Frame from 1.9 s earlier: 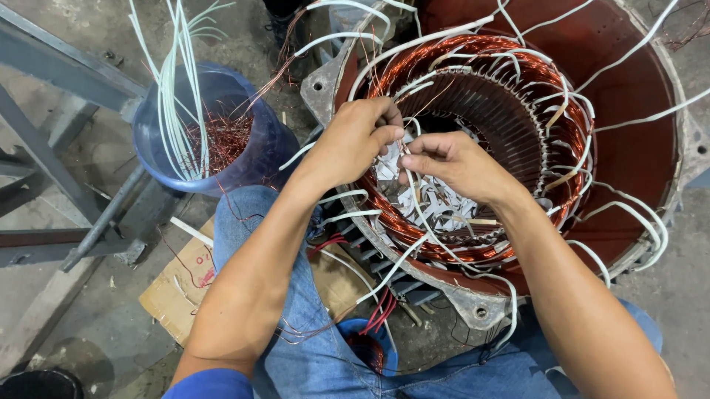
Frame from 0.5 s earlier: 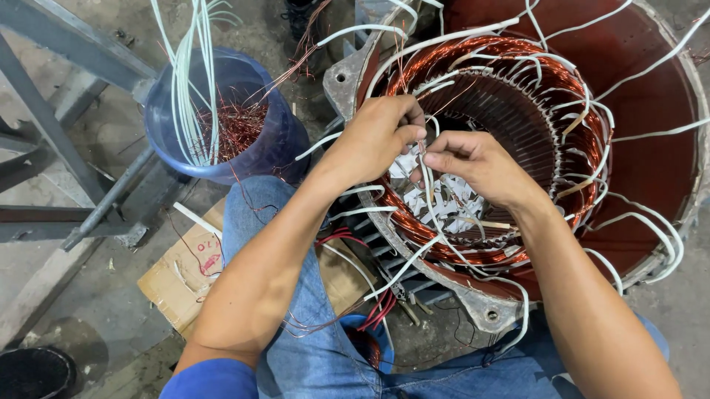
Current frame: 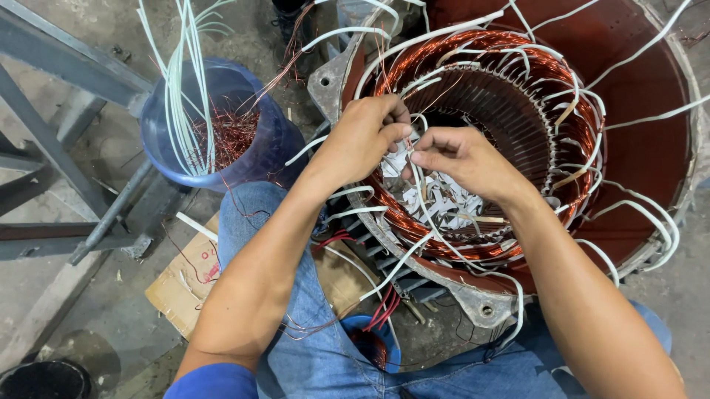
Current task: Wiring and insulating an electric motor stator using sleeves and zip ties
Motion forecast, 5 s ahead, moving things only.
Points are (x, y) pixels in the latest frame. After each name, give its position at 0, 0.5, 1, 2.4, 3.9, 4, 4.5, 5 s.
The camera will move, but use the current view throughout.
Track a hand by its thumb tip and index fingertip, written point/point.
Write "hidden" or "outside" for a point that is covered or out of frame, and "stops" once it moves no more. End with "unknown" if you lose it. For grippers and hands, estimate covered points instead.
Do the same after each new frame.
white-sleeved copper lead wires: (414, 158) (413, 159) (413, 153) (417, 144) (420, 138) (420, 136) (422, 136) (414, 144)
left hand: (410, 130)/(410, 129) (409, 130)/(409, 128) (408, 124)/(406, 121) (397, 98)/(397, 106) (415, 115)/(421, 107) (413, 116)/(420, 107) (418, 119)/(419, 115) (409, 121)/(407, 119)
right hand: (409, 162)/(406, 170) (407, 159)/(396, 169) (408, 152)/(397, 155) (411, 152)/(400, 163) (418, 143)/(410, 157) (419, 140)/(411, 155) (420, 145)/(411, 155) (419, 143)/(398, 153)

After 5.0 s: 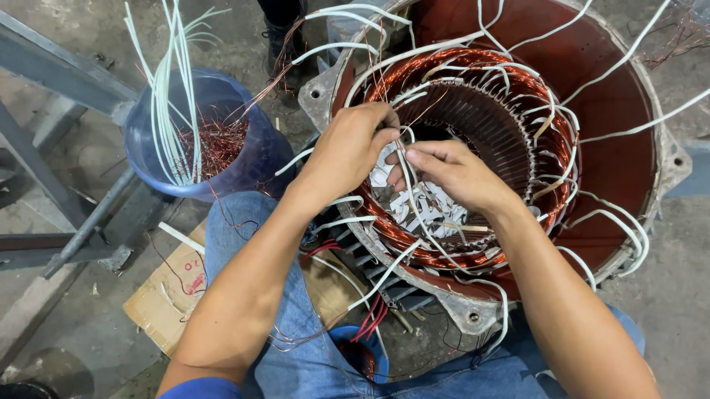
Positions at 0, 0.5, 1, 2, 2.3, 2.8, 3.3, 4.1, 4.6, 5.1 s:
white-sleeved copper lead wires: (402, 155) (402, 153) (401, 152) (404, 146) (403, 147) (403, 153) (403, 156) (409, 138) (399, 142) (394, 154)
left hand: (396, 133)/(395, 131) (393, 130)/(398, 133) (394, 131)/(400, 125) (391, 123)/(404, 116) (396, 128)/(407, 116) (398, 130)/(404, 129) (400, 131)/(406, 129) (385, 110)/(394, 105) (380, 86)/(390, 84) (356, 65)/(370, 75)
right hand: (406, 154)/(386, 164) (405, 157)/(390, 166) (402, 154)/(387, 160) (406, 149)/(387, 143) (405, 150)/(387, 150) (406, 154)/(385, 158) (409, 156)/(384, 163) (410, 146)/(396, 164) (404, 157)/(394, 179) (396, 161)/(389, 185)

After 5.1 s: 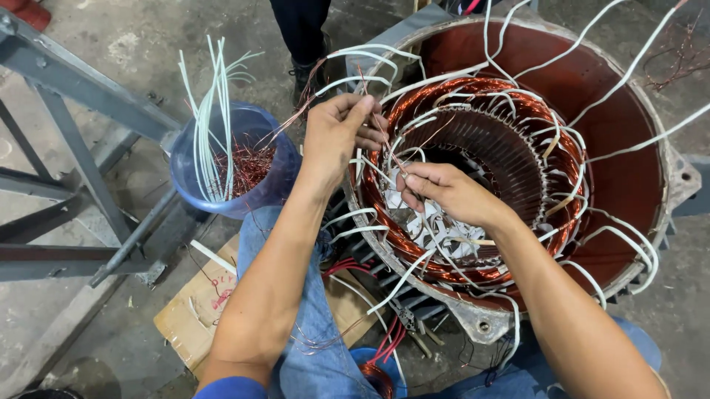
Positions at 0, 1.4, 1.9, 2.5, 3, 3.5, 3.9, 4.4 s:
left hand: (369, 96)/(380, 104) (357, 87)/(363, 74) (357, 87)/(368, 79) (348, 86)/(350, 80) (384, 106)/(389, 97) (399, 160)/(413, 152) (397, 164)/(409, 150) (399, 169)/(411, 159)

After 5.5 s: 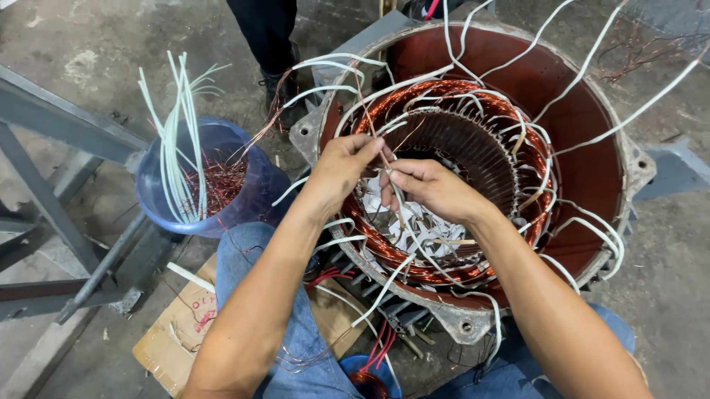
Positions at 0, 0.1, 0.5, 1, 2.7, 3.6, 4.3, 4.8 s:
right hand: (388, 174)/(373, 184) (388, 175)/(373, 182) (425, 161)/(422, 160) (412, 131)/(411, 119) unknown

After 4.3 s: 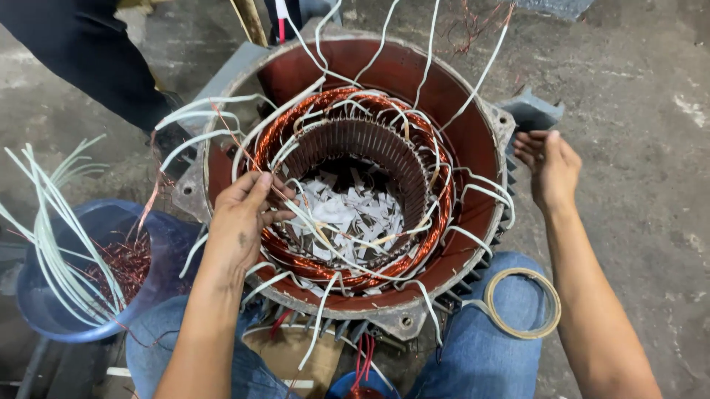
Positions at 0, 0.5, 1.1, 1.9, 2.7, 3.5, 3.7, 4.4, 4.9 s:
left hand: (266, 174)/(279, 184) (268, 174)/(282, 185) (270, 177)/(282, 187) (270, 175)/(282, 187) (266, 182)/(280, 194) (271, 184)/(282, 190) (269, 186)/(280, 191) (270, 181)/(282, 183) (282, 186)/(291, 196)
right hand: (552, 136)/(530, 136) (538, 145)/(524, 145) (531, 163)/(554, 117) (508, 150)/(526, 148) (504, 162)/(514, 157) (522, 169)/(520, 163) (534, 162)/(546, 164) (295, 221)/(293, 206) (294, 208)/(290, 224)

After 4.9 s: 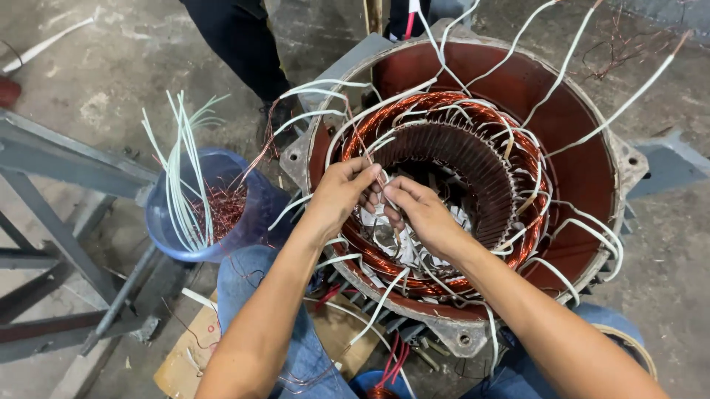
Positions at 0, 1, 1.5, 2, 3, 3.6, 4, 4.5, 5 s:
left hand: (378, 166)/(383, 177) (375, 158)/(382, 174) (373, 159)/(381, 176) (374, 163)/(381, 178) (361, 165)/(364, 164) (346, 160)/(353, 156) (362, 192)/(367, 182) (344, 178)/(353, 164) (352, 170)/(358, 169)
right hand: (386, 188)/(377, 202) (380, 196)/(374, 208) (379, 199)/(372, 204) (378, 202)/(370, 206) (383, 196)/(369, 201) (387, 192)/(373, 196) (375, 209)/(366, 205) stops

